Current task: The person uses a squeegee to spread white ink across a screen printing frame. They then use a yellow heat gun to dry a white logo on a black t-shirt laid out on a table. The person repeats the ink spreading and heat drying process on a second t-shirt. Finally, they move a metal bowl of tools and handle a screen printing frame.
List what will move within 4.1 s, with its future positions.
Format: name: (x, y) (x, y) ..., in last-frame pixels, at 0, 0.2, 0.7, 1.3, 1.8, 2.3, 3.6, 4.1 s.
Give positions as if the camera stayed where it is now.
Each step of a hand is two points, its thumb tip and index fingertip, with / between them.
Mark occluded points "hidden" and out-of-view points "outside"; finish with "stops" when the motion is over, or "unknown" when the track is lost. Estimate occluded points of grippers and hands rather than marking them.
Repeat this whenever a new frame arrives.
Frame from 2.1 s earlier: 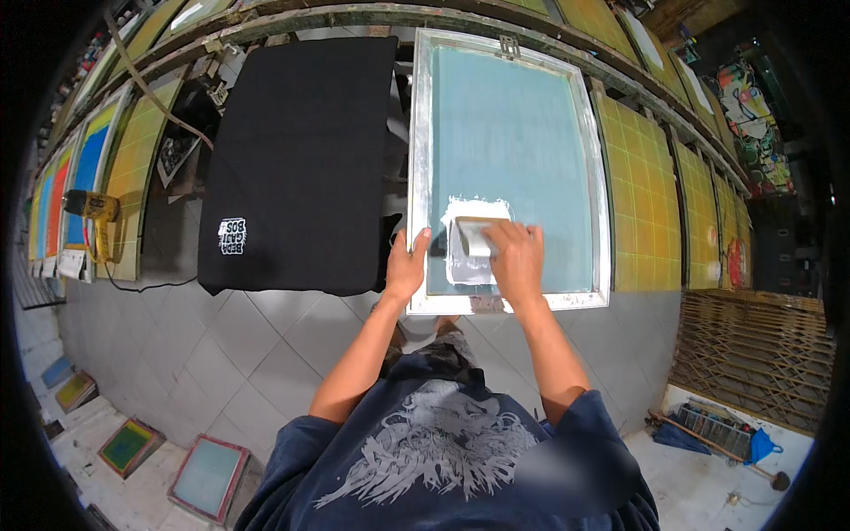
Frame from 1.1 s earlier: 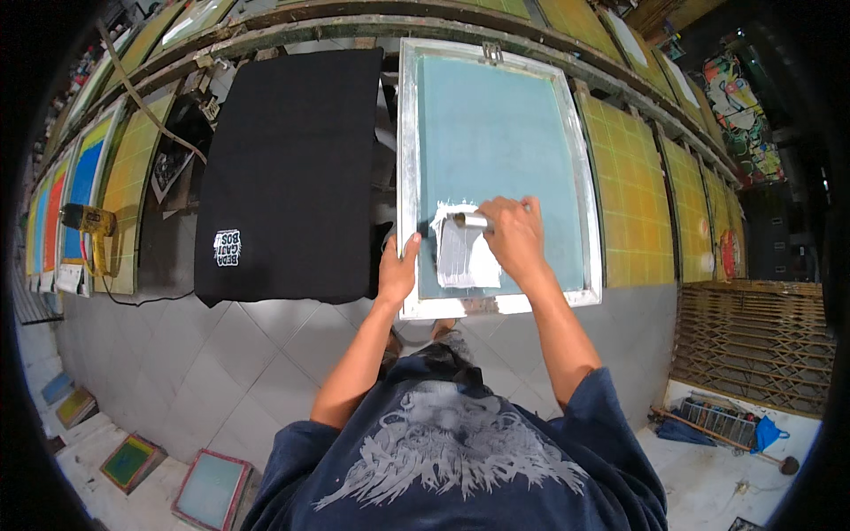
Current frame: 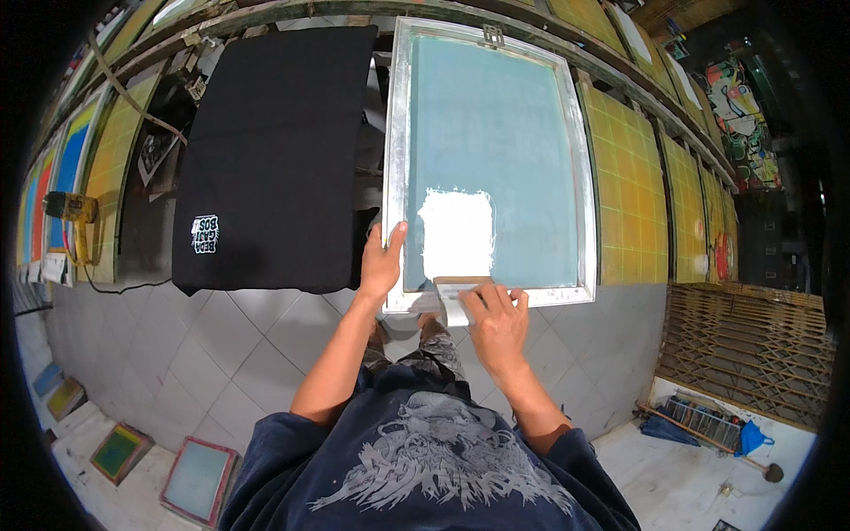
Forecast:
aluminum screen printing frame with light blue mesh: (491, 162) (491, 163) (487, 158) (485, 161) (491, 166) (517, 156) (657, 186) (658, 179)
metal-handled squeegee: (462, 299) (455, 288) (459, 232) (486, 302) (486, 302) (486, 302) (486, 302) (675, 265)
left hand: (404, 224)/(398, 227) (403, 231)/(398, 234) (402, 223)/(397, 227) (383, 225)/(369, 225) (379, 248)/(367, 247) (429, 250)/(411, 237) (628, 241)/(614, 227) (590, 286)/(582, 281)
right hand: (473, 310)/(467, 296) (466, 303)/(459, 289) (492, 238)/(480, 228) (539, 271)/(567, 239) (592, 240)/(591, 243) (609, 247)/(601, 248) (690, 238)/(691, 242) (655, 230)/(656, 222)

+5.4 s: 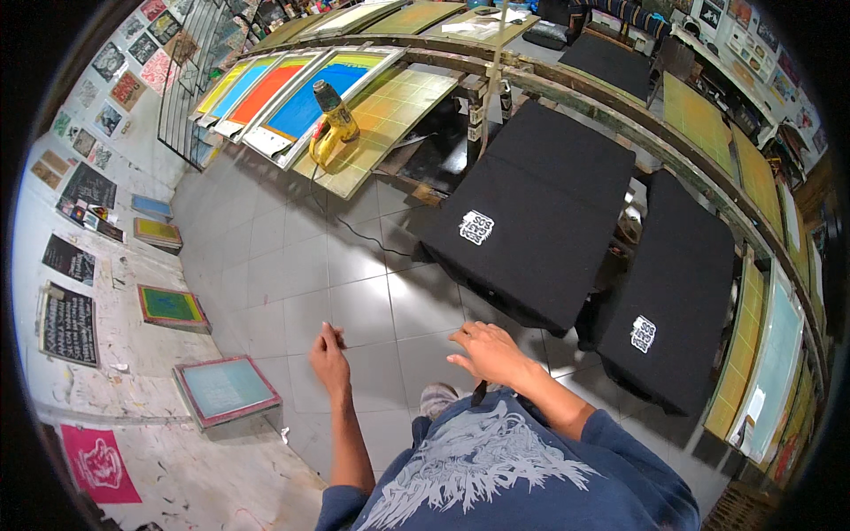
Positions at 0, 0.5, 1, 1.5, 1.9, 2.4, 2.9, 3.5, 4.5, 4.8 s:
yellow heat gun: (339, 117) (338, 118) (368, 150) (470, 254) (477, 248) (464, 220) (477, 221) (476, 221) (473, 206) (472, 208)
left hand: (326, 325)/(340, 329) (322, 136)/(312, 136) (338, 159)/(350, 180) (403, 241)/(414, 238) (457, 212)/(467, 199) (474, 223)/(488, 208) (471, 221)/(485, 208) (467, 210)/(488, 189) (457, 204)/(484, 185) (457, 205)/(484, 185)
right hand: (451, 361)/(452, 341) (399, 251)/(413, 242) (332, 197)/(365, 185) (424, 269)/(448, 264) (444, 262)/(459, 260) (439, 237)/(452, 240) (449, 237)/(462, 242) (449, 238)/(460, 243) (448, 223)/(457, 227) (445, 226)/(457, 231)

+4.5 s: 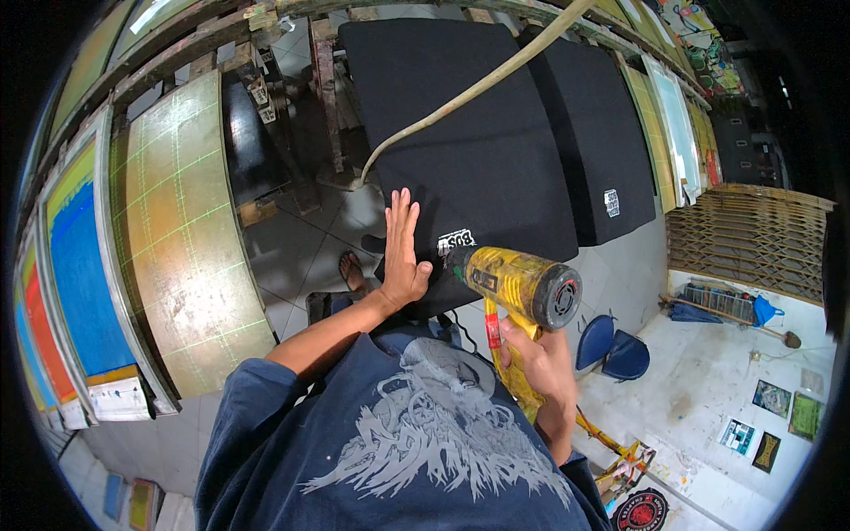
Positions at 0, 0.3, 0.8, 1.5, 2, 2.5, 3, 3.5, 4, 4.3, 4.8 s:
yellow heat gun: (517, 283) (516, 285) (511, 265) (513, 255) (521, 254) (525, 259) (524, 261) (523, 276) (544, 288) (542, 286) (509, 269)
left hand: (433, 262)/(414, 200) (434, 263)/(416, 201) (433, 264)/(416, 203) (435, 267)/(407, 211) (436, 266)/(413, 213) (440, 258)/(429, 215) unknown
right hand: (503, 320)/(503, 308) (505, 325)/(503, 309) (500, 306)/(497, 293) (497, 293)/(496, 286) (509, 291)/(508, 275) (520, 298)/(516, 281) (512, 300)/(510, 283) (518, 312)/(516, 298) (529, 329)/(528, 313) (529, 324)/(527, 310) (504, 307)/(503, 289)

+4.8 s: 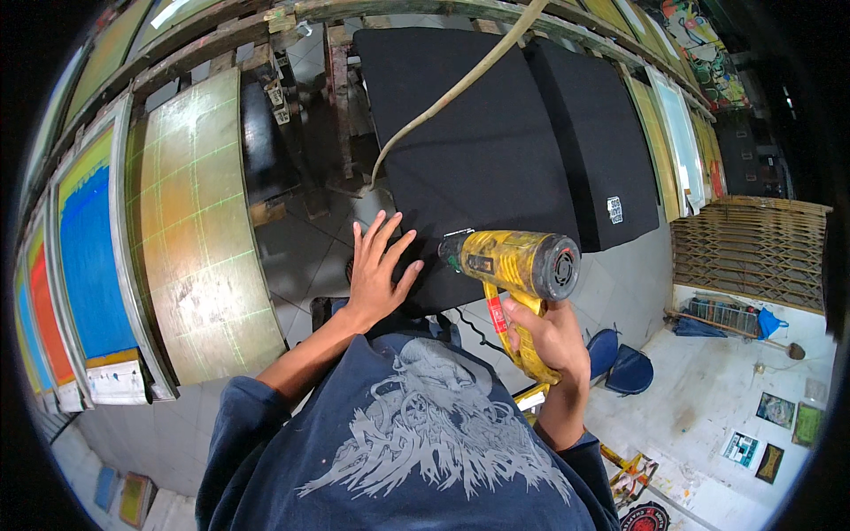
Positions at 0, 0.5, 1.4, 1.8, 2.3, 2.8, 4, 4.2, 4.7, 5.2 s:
yellow heat gun: (511, 263) (530, 238) (544, 290) (533, 255) (651, 273) (665, 239) (660, 228) (660, 222) (656, 214) (654, 211)
left hand: (416, 264)/(414, 232) (450, 295)/(438, 244) (453, 292)/(447, 240) (452, 294)/(427, 220) (474, 294)/(461, 239) (467, 274)/(441, 231) (472, 269)/(437, 245) (471, 271)/(434, 249) (478, 269)/(441, 250) (472, 272)/(436, 254)
right hand: (506, 300)/(506, 283) (516, 274)/(517, 256) (530, 326)/(530, 315) (518, 290)/(516, 283) (645, 291)/(645, 286) (664, 252)/(659, 251) (660, 244)/(654, 240) (659, 237)/(654, 233) (658, 231)/(652, 227) (656, 229)/(648, 223)

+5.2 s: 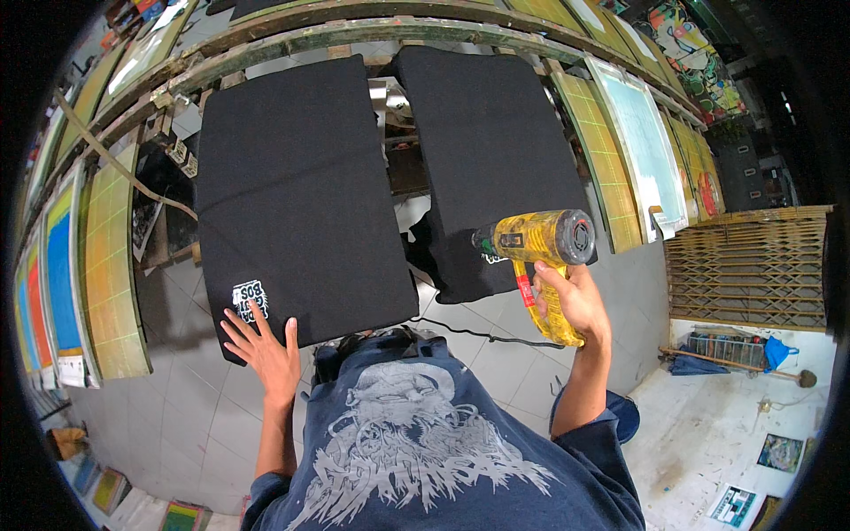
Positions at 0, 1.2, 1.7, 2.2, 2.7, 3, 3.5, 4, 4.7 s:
yellow heat gun: (538, 239) (559, 231) (564, 251) (558, 264) (551, 252) (546, 238) (547, 232) (568, 254) (547, 252)
right hand: (537, 266)/(533, 258) (553, 252)/(551, 248) (561, 276)/(557, 271) (557, 289)/(553, 281) (543, 281)/(541, 273) (539, 265)/(536, 257) (546, 257)/(542, 249) (558, 279)/(557, 268) (543, 279)/(540, 268)

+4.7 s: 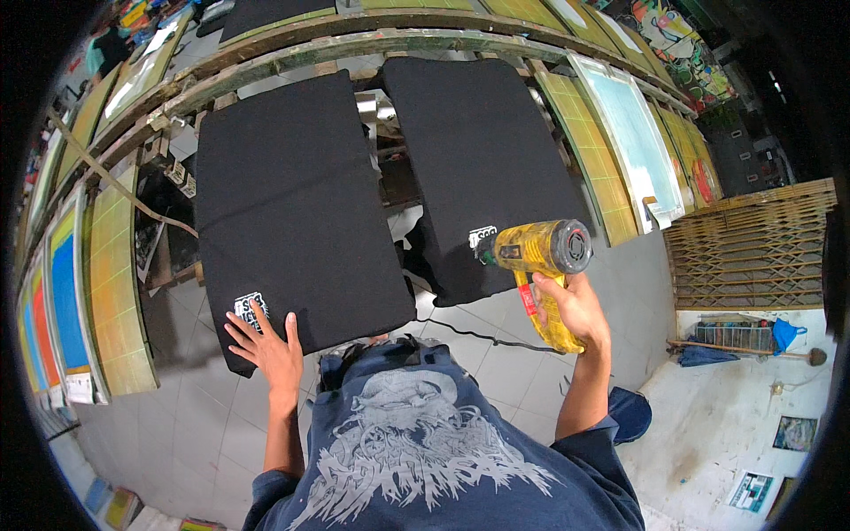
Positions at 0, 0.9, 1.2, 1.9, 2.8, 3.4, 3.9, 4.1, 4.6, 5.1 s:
yellow heat gun: (537, 248) (554, 249) (541, 266) (111, 361) (94, 322) (96, 334) stops
left hand: (289, 318)/(249, 304) (289, 315)/(247, 297) (298, 328)/(258, 302) (151, 397)/(140, 400) (102, 345)/(86, 354) (485, 295)/(465, 241) (485, 237)/(460, 197) (544, 218)/(522, 193) (623, 214)/(599, 199) (619, 185)/(596, 200)
right hand: (536, 275)/(532, 265) (549, 274)/(549, 263) (533, 295)/(533, 289) (161, 411)/(163, 386) (270, 408)/(282, 385) (504, 410)/(515, 390) (579, 370)/(580, 359) (619, 342)/(621, 337) (683, 214)/(682, 211) (659, 167)/(655, 165)

